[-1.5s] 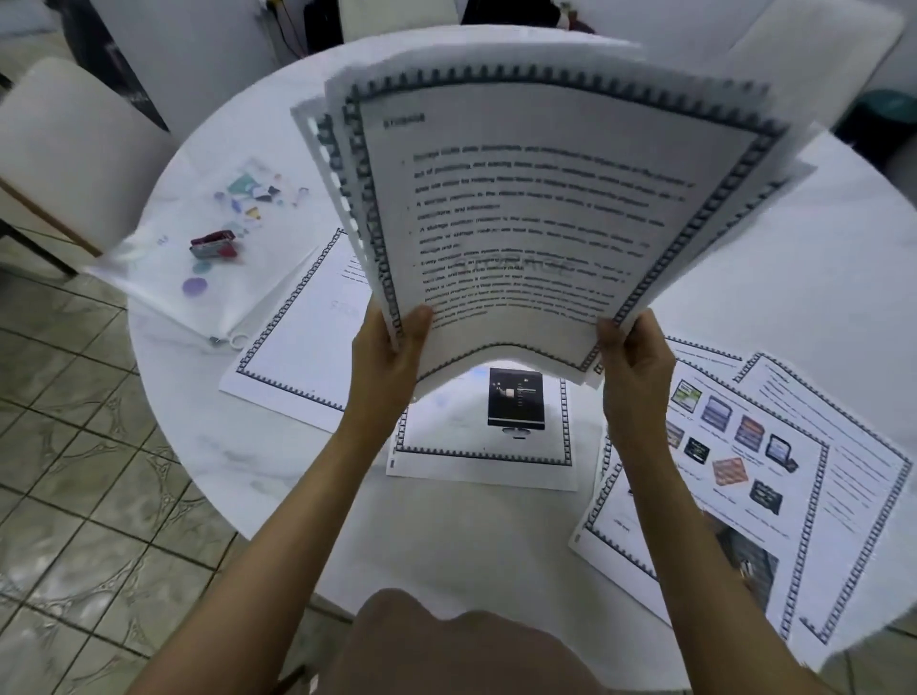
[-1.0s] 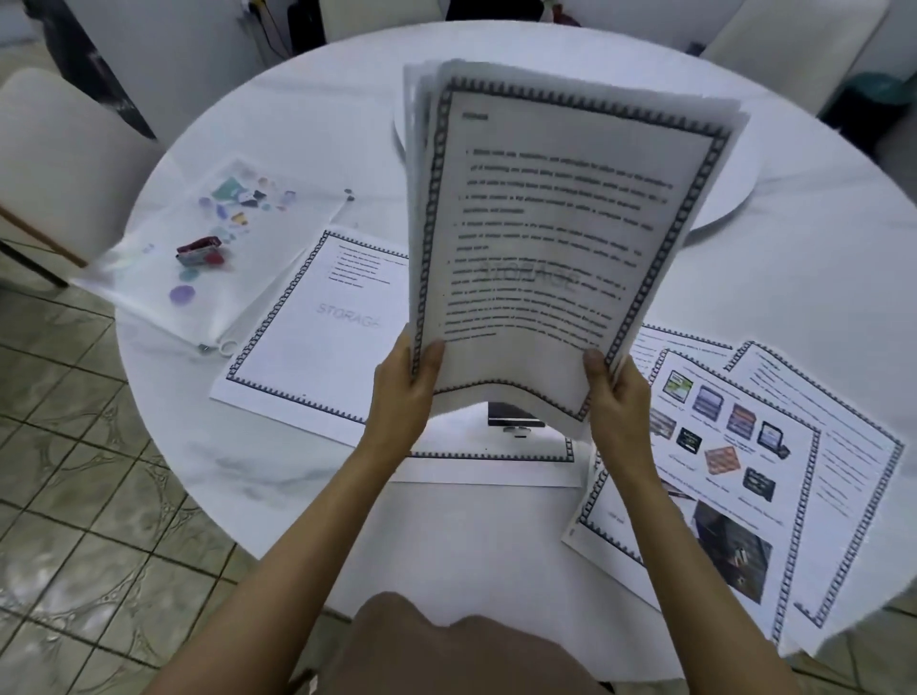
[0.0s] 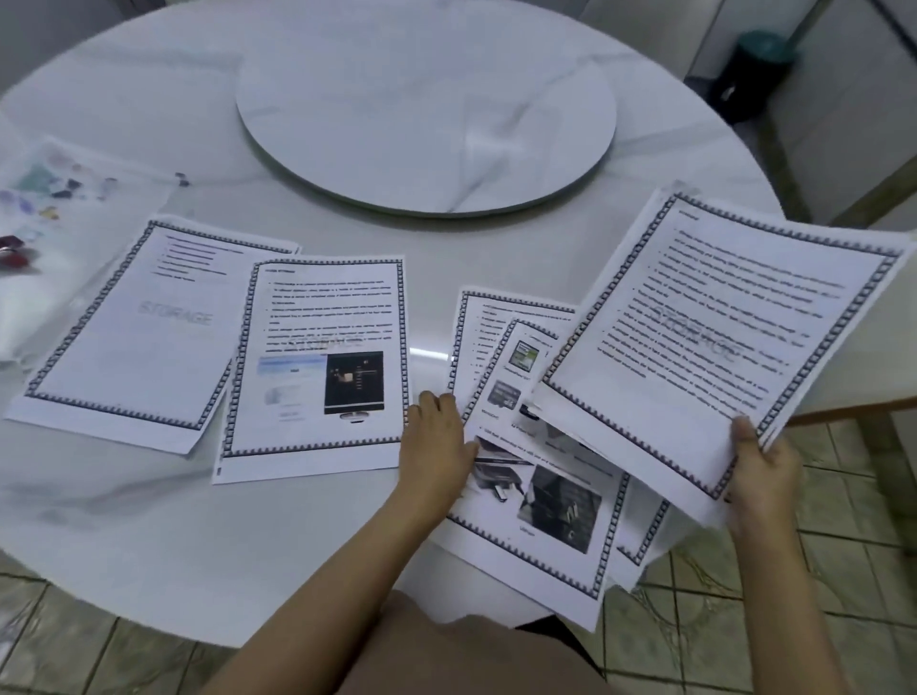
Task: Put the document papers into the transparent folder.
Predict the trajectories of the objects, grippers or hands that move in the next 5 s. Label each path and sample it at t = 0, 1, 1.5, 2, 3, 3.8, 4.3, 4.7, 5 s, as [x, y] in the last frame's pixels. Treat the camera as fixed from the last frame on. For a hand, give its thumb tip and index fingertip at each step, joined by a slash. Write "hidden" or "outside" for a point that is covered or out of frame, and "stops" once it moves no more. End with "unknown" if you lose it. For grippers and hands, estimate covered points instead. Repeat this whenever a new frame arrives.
stack of text-filled bordered papers: [702, 344] [718, 333] [710, 341] [753, 343] [733, 288] [639, 294] [690, 308] [730, 313] [730, 307]
sheet with memory card pictures: [537, 466] [413, 367] [329, 369] [329, 369] [329, 369] hidden hidden hidden hidden
sheet half filled with text: [640, 516] [640, 516] [640, 516] [640, 516] [562, 380] [330, 361] stops
sheet with full-page bullet text: [487, 330] [487, 330] [487, 330] [487, 330] [487, 330] [487, 330] [487, 330] [487, 330] [549, 406]
left hand: [475, 431]/[450, 396] [314, 357]/[309, 359] [244, 365]/[226, 348] [518, 394]/[502, 368] [487, 359]/[480, 367] [236, 380]/[221, 370] [435, 375]/[424, 361] [489, 406]/[450, 380] [487, 407]/[452, 384]
right hand: [747, 403]/[732, 399] [767, 399]/[751, 386] [754, 412]/[742, 404] [811, 419]/[800, 411] [803, 354]/[784, 349] [701, 369]/[695, 358] [744, 379]/[737, 367] [800, 382]/[775, 372] [802, 371]/[775, 368]

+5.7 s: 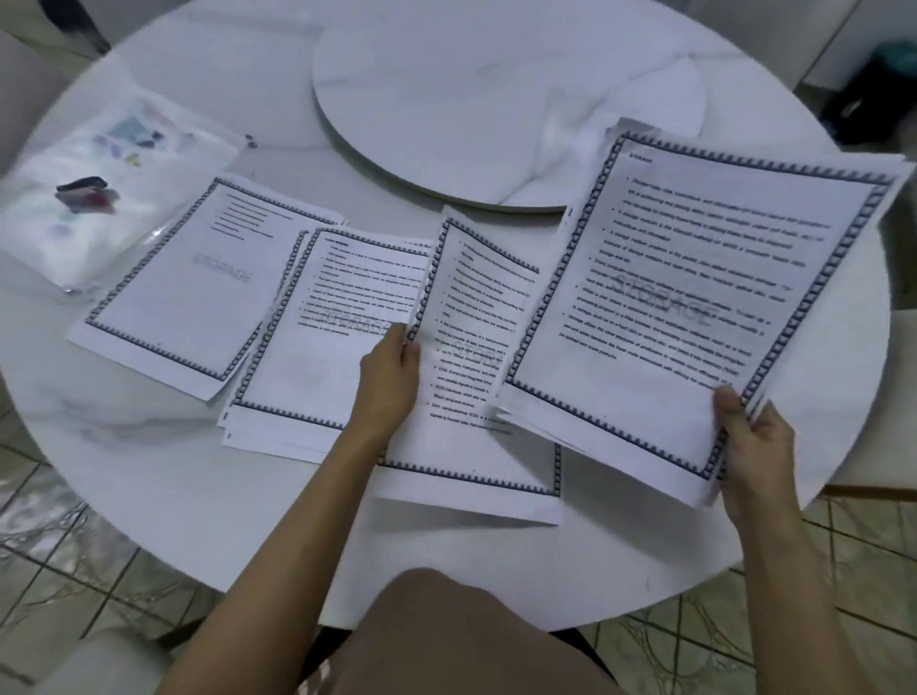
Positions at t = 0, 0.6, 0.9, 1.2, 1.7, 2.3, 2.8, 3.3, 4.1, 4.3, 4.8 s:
stack of text-filled bordered papers: [666, 308] [478, 305] [440, 323] [402, 321] [331, 341] [346, 352] [349, 340] [371, 328] [438, 290] [439, 278] [449, 293]
sheet with full-page bullet text: [473, 365] [324, 327] [310, 335] [277, 331] hidden hidden hidden hidden hidden hidden hidden
left hand: [413, 337]/[419, 339] [264, 318]/[268, 319] [260, 312]/[260, 305] [236, 308]/[249, 316] [256, 301]/[263, 319] [290, 313]/[290, 314] [297, 290]/[312, 273] [310, 291]/[324, 269] [345, 323]/[359, 300] [341, 313]/[352, 292] [352, 335]/[362, 318]
right hand: [730, 382]/[718, 368] [523, 363]/[538, 354] [472, 367]/[496, 370] [447, 362]/[448, 357] [426, 366]/[448, 352] [426, 362]/[436, 356] [435, 365]/[429, 361] [446, 318]/[470, 314] [498, 331]/[486, 315] [498, 322]/[484, 321] [503, 357]/[500, 337]

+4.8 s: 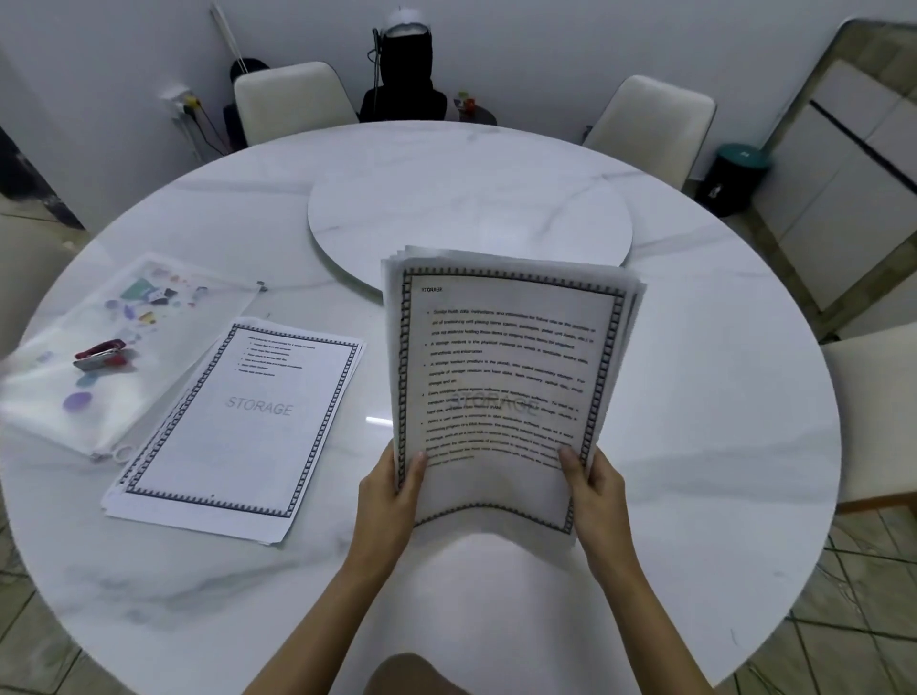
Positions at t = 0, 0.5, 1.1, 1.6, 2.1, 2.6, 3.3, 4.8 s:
stack of text-filled bordered papers: [502, 397] [455, 503] [457, 505] [471, 496] [520, 387] [513, 412] [466, 521] [219, 498]
left hand: [421, 450]/[426, 433] [386, 523]/[386, 526] [379, 534]/[366, 503] [403, 477]/[410, 463] [442, 373]/[430, 348] [438, 414]/[444, 399] [393, 492]/[396, 492] [137, 393]/[145, 396]
right hand: [561, 444]/[551, 427] [515, 513]/[514, 498] [532, 511]/[533, 484] [534, 452]/[521, 458] [613, 372]/[608, 381] [601, 401]/[582, 397] [530, 480]/[526, 486] [299, 464]/[295, 469]

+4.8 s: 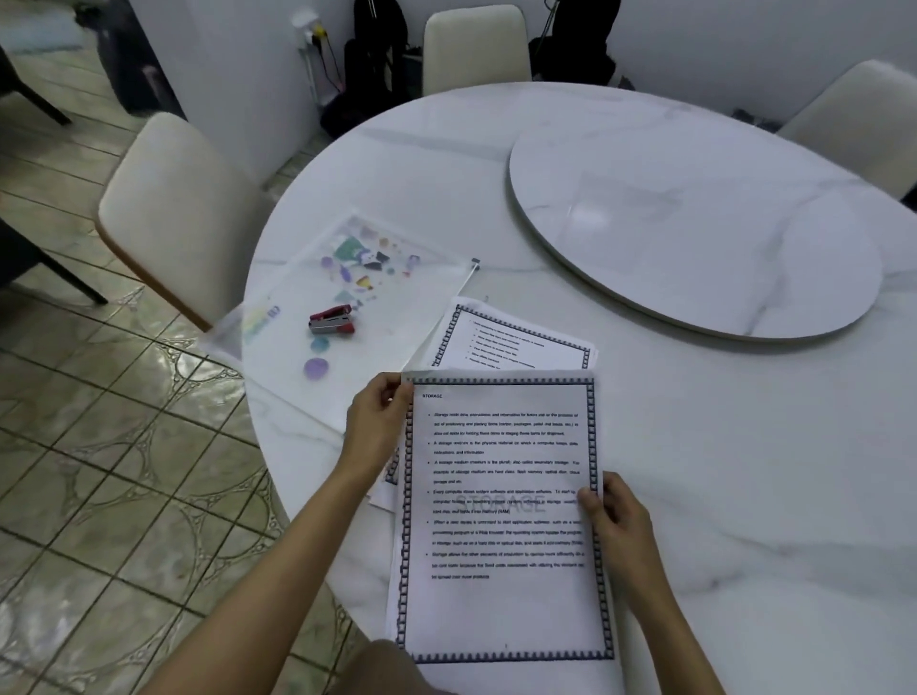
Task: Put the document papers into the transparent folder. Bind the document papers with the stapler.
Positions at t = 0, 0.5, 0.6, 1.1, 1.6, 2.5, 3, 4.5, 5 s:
stack of text-filled bordered papers: [502, 513] [485, 506] [486, 507] [487, 505] [482, 503] [587, 537] [711, 620] [737, 632] [743, 638]
small red stapler: [332, 321] [332, 321] [332, 321] [331, 321] [376, 292] [648, 391] [779, 464] [859, 492] [882, 501]
left hand: [409, 379]/[418, 384] [405, 381]/[407, 386] [403, 383]/[405, 388] [399, 386]/[398, 385] [410, 385]/[409, 387] [588, 412]/[589, 409] [709, 463]/[721, 460] [731, 529]/[731, 538] [744, 532]/[737, 537]
right hand: [579, 489]/[571, 492] [541, 402]/[541, 387] [490, 367]/[490, 351] [347, 327]/[337, 295] [376, 312]/[380, 291] [616, 419]/[624, 382] [743, 494]/[735, 449] [811, 500]/[822, 475] [830, 510]/[845, 483]

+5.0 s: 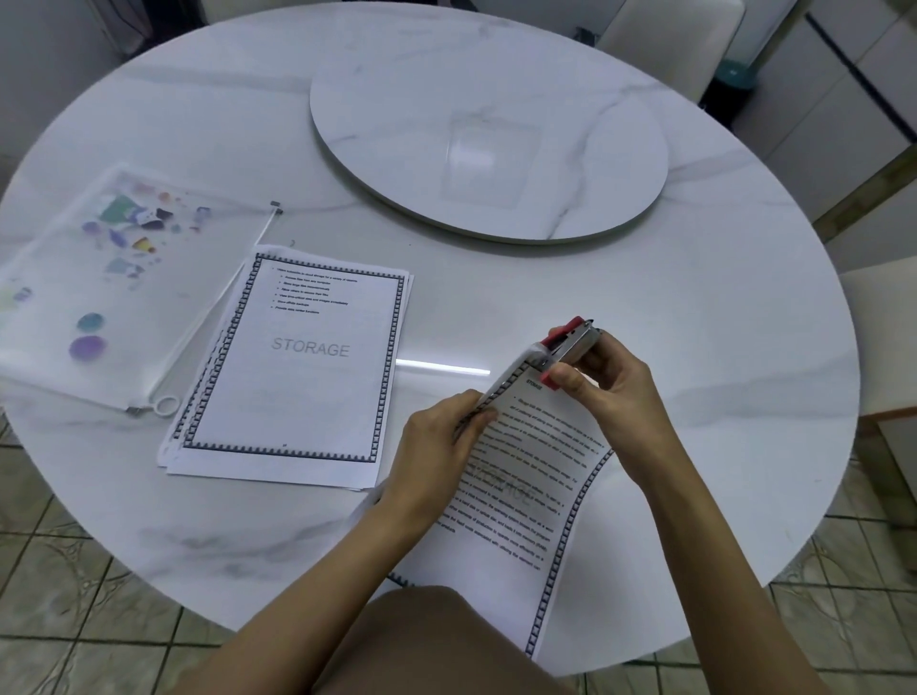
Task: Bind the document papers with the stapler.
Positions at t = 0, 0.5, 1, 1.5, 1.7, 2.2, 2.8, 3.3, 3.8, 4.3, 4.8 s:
stack of text-filled bordered papers: [499, 494] [502, 495] [502, 495] [504, 495] [504, 495] [505, 497] [504, 495] [509, 501] [510, 482] [564, 451] [586, 445]
small red stapler: [569, 348] [577, 353] [573, 358] [568, 355] [567, 344] [571, 345] [571, 349] [569, 351] [638, 329] [691, 372] [686, 374]
left hand: [494, 406]/[497, 412] [496, 412]/[502, 409] [499, 408]/[502, 411] [503, 405]/[501, 406] [504, 407]/[499, 414] [502, 409]/[500, 411] [505, 406]/[499, 410] [508, 407]/[499, 419] [493, 377]/[490, 382] [508, 362]/[504, 358] [522, 365]/[515, 353]
right hand: [543, 367]/[549, 341] [554, 377]/[549, 342] [556, 383]/[550, 348] [547, 369]/[549, 349] [551, 353]/[544, 333] [543, 371]/[539, 337] [531, 368]/[547, 349] [533, 369]/[548, 352] [601, 342]/[618, 323] [658, 386]/[674, 366] [662, 385]/[667, 371]

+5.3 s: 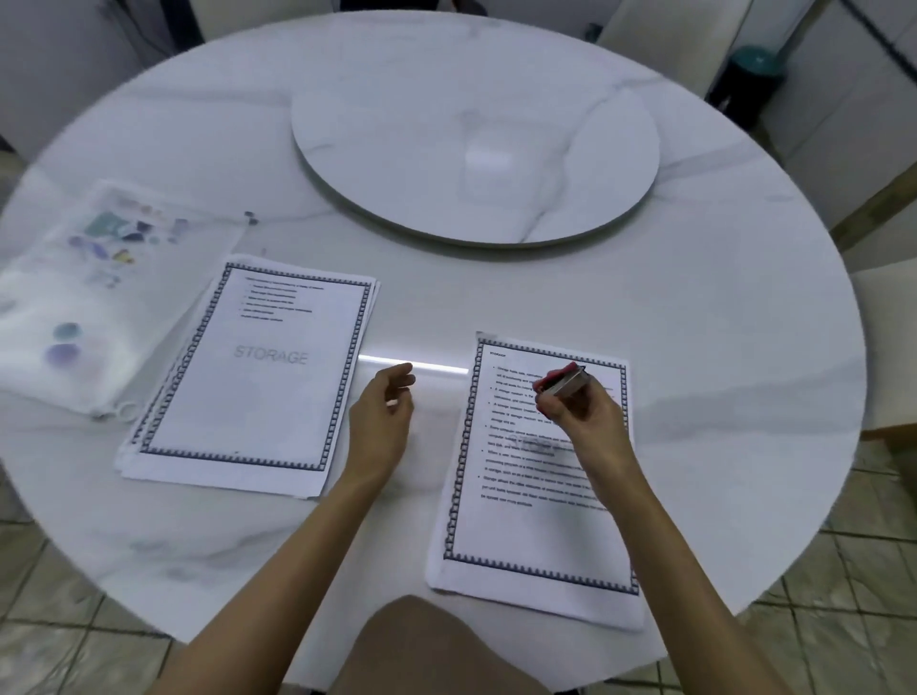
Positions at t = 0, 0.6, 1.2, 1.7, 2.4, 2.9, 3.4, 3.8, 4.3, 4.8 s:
paper stack with short list and STORAGE watermark: [266, 361] [266, 361] [274, 369] [284, 382] [285, 380] [301, 391] [294, 394] [305, 401] [304, 412] [321, 385]
small red stapler: [562, 381] [387, 380] [358, 387] [375, 393] [380, 383] [383, 370] [368, 362] [412, 382] [495, 406] hidden
left hand: [401, 392]/[409, 364] [188, 375]/[192, 351] [175, 358]/[175, 345] [190, 347]/[197, 350] [211, 293]/[222, 314] [232, 299]/[243, 298] [243, 277]/[223, 299] [259, 277]/[244, 294] [253, 292]/[257, 299] [189, 256]/[194, 264]
right hand: [537, 395]/[541, 381] [364, 387]/[368, 385] [332, 391]/[344, 393] [349, 395]/[359, 396] [355, 391]/[368, 388] [358, 375]/[372, 374] [341, 355]/[369, 368] [382, 383]/[398, 387] [482, 410]/[509, 403] [410, 309]/[412, 300]

